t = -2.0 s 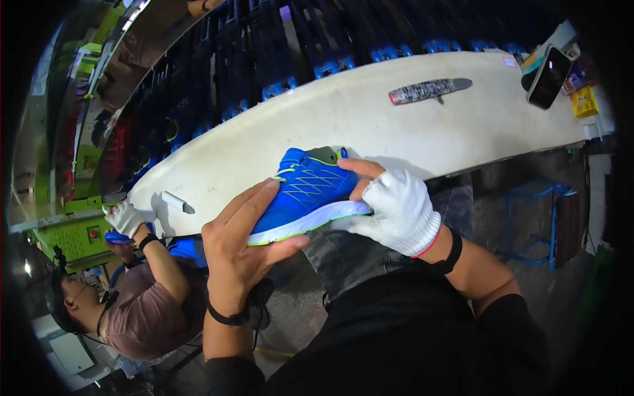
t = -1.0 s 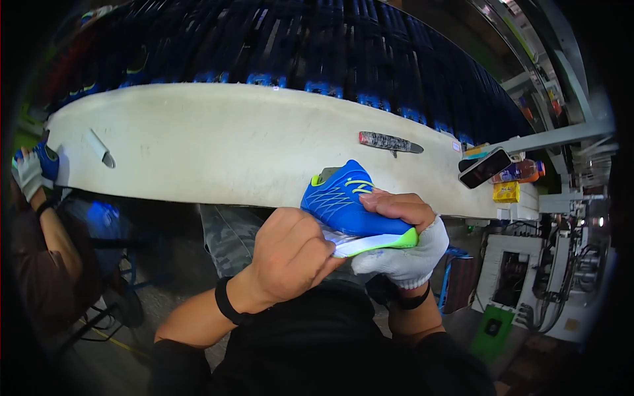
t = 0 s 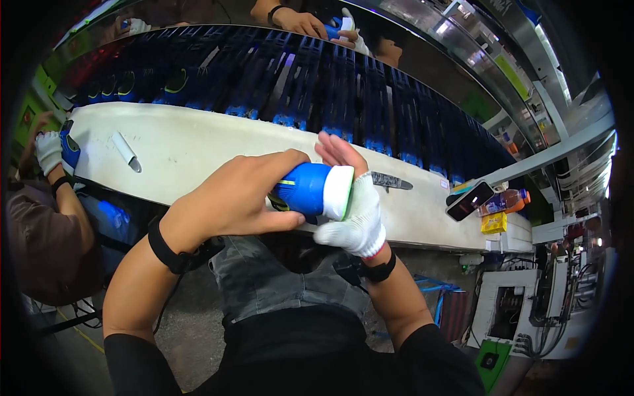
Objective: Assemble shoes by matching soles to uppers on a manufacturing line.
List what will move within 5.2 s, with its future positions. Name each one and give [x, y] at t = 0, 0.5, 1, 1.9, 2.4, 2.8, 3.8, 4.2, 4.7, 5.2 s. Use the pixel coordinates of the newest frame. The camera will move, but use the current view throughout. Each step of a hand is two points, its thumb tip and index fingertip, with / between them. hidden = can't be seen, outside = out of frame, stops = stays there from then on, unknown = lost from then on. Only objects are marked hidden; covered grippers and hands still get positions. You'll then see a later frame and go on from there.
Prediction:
blue sneaker with white and green sole: [312, 192] [299, 175] [373, 187] [270, 233] [327, 219] [370, 197] hidden hidden hidden hidden
blue shoe upper: [185, 76] [185, 76] [185, 76] [185, 76] [185, 76] [185, 76] [185, 76] [243, 69] [312, 120] [287, 158]
left hand: [294, 227]/[303, 167] [287, 202]/[283, 149] [344, 201]/[350, 163] [269, 281]/[273, 209] [324, 265]/[315, 186] [291, 183]/[287, 182] [297, 184]/[295, 177] [230, 92]/[220, 63] [280, 138]/[276, 112] [293, 192]/[301, 168]
right hand: [317, 217]/[330, 145] [356, 154]/[337, 130] [389, 158]/[368, 134] [284, 260]/[299, 213] [341, 244]/[348, 192] [398, 223]/[424, 179] [409, 23]/[424, 25] [418, 13]/[429, 20] [400, 11]/[418, 16] outside

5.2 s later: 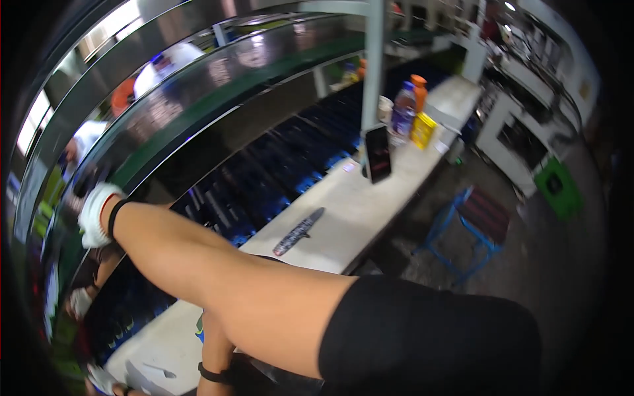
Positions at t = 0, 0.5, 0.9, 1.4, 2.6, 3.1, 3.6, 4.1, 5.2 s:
blue shoe upper: [202, 327] [275, 313] [253, 313] [235, 324] [243, 323] [237, 329] [241, 337] [247, 338] [242, 351]
white and green shoe sole: [100, 204] [112, 202] [270, 201] [279, 251] [291, 330] [264, 344] [259, 355] [261, 355] [298, 358]
left hand: [253, 313]/[242, 293] [278, 314]/[257, 302] [262, 321]/[250, 304] [269, 324]/[254, 308] [303, 341]/[275, 343] [275, 350]/[245, 329] [272, 370]/[226, 334] [269, 367]/[236, 342] [316, 364]/[299, 368]
right hand: [92, 241]/[97, 225] [125, 216]/[124, 204] [292, 139]/[288, 140] [289, 228]/[292, 219] [313, 340]/[315, 315] [281, 347]/[298, 326] [286, 347]/[281, 328] [285, 342]/[290, 323] [319, 383]/[287, 340]

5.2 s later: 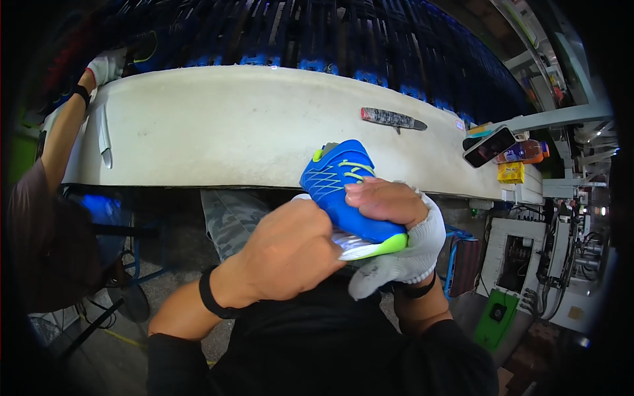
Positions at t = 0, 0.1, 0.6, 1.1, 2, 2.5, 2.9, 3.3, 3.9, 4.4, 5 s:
blue shoe upper: [345, 188] [343, 191] [349, 190] [280, 140] [352, 99] [396, 168] [321, 184] [281, 182] [289, 190] [355, 181] hidden
white and green shoe sole: [365, 246] [355, 250] [346, 236] [328, 146] [379, 96] [406, 179] [333, 227] [277, 221] [294, 224] [360, 240] hidden
left hand: [340, 259]/[326, 253] [339, 254]/[317, 238] [295, 217]/[301, 183] [283, 185]/[291, 106] [345, 134]/[332, 78] [370, 180]/[395, 127] [319, 273]/[350, 182] [274, 241]/[281, 172] [271, 249]/[287, 200] [297, 194]/[295, 131] [262, 160]/[244, 115]
right hand: [342, 289]/[362, 210] [339, 279]/[356, 221] [351, 266]/[381, 222] [302, 183]/[318, 83] [404, 75]/[377, 53] [403, 136]/[405, 87] [327, 210]/[359, 166] [305, 214]/[327, 200] [310, 235]/[314, 149] [336, 227]/[389, 187] unknown

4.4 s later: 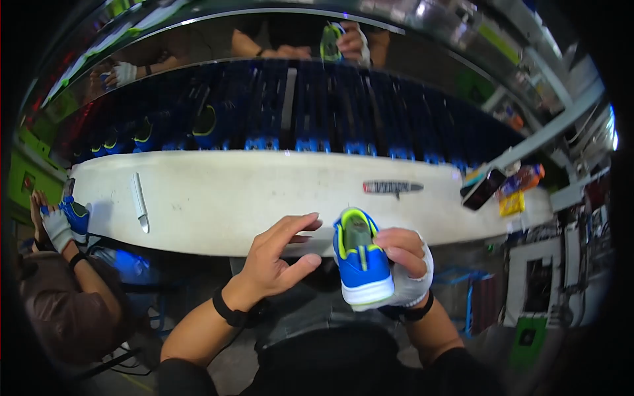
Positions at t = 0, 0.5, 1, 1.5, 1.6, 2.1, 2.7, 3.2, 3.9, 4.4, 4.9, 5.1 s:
white and green shoe sole: [369, 293] [533, 36] hidden hidden hidden hidden hidden hidden hidden hidden hidden hidden
blue shoe upper: [210, 113] [210, 113] [210, 113] [210, 113] [210, 113] [243, 121] [308, 202] [288, 208] [413, 235] [410, 237] [389, 223] [384, 230]
white and green shoe sole: hidden outside outside outside outside outside outside [305, 17] [409, 270] [402, 268] [382, 253] [371, 262]
left hand: [317, 263]/[311, 214] [285, 235]/[267, 197] [304, 240]/[293, 210] [306, 220]/[297, 191] [300, 220]/[292, 192] [245, 138]/[227, 123] [288, 178]/[283, 193] [346, 195]/[352, 176] [371, 275]/[355, 260] [383, 284]/[355, 271] [356, 271]/[328, 266] [360, 284]/[341, 220]

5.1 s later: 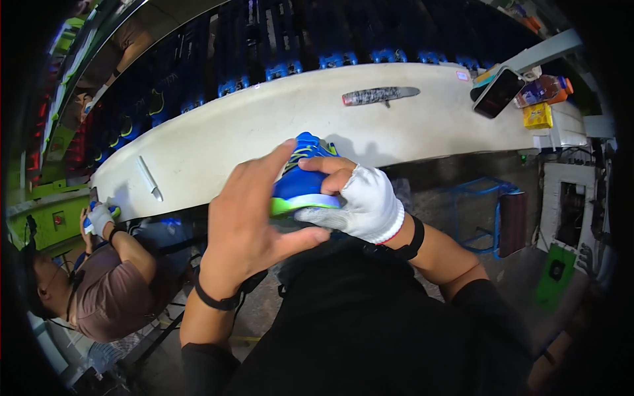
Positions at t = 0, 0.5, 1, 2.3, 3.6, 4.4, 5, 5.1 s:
blue shoe upper: [302, 170] [304, 175] [308, 180] [298, 191] [373, 173] [350, 178] [345, 173] [345, 167]
white and green shoe sole: [302, 204] [305, 201] [305, 219] [304, 215] [406, 179] [377, 214] [361, 186] [367, 181]
left hand: [321, 219]/[286, 154] [301, 215]/[280, 175] [319, 236]/[286, 177] [296, 235]/[261, 174] [384, 180]/[374, 155] [373, 217]/[357, 208] [345, 179]/[332, 153] [331, 181]/[319, 147]
right hand: [310, 218]/[332, 194] [327, 204]/[338, 184] [317, 235]/[328, 217] [325, 211]/[332, 188] [378, 182]/[387, 144] [372, 237]/[377, 195] [391, 138]/[393, 110] [398, 105]/[389, 97]

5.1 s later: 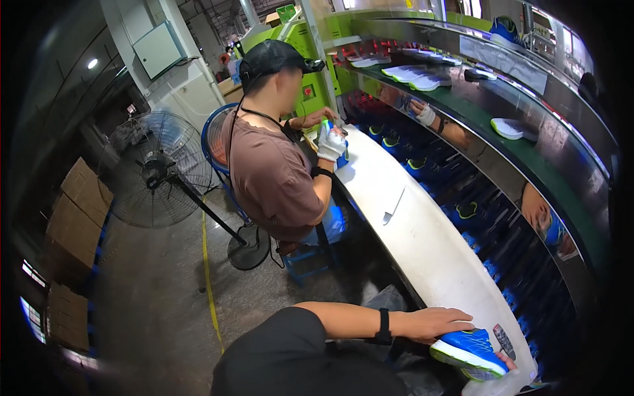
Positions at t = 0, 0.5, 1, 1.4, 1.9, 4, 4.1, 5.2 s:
blue shoe upper: [474, 346] [473, 310] [472, 302] [471, 287] [465, 285] [441, 307] [439, 301] hidden
white and green shoe sole: [466, 363] [487, 324] [495, 307] [484, 293] [489, 289] [429, 321] [426, 317] hidden
left hand: [444, 345]/[469, 326] [454, 326]/[476, 303] [459, 321]/[478, 292] [453, 310]/[470, 285] [453, 301]/[466, 276] [417, 325]/[443, 296] [415, 321]/[438, 293] [451, 311]/[457, 304]
right hand: [507, 352]/[506, 345] [462, 320]/[494, 292] [489, 297]/[498, 287] [482, 292]/[495, 288] [490, 288]/[495, 284] [434, 332]/[457, 320] [432, 329]/[454, 316] unknown

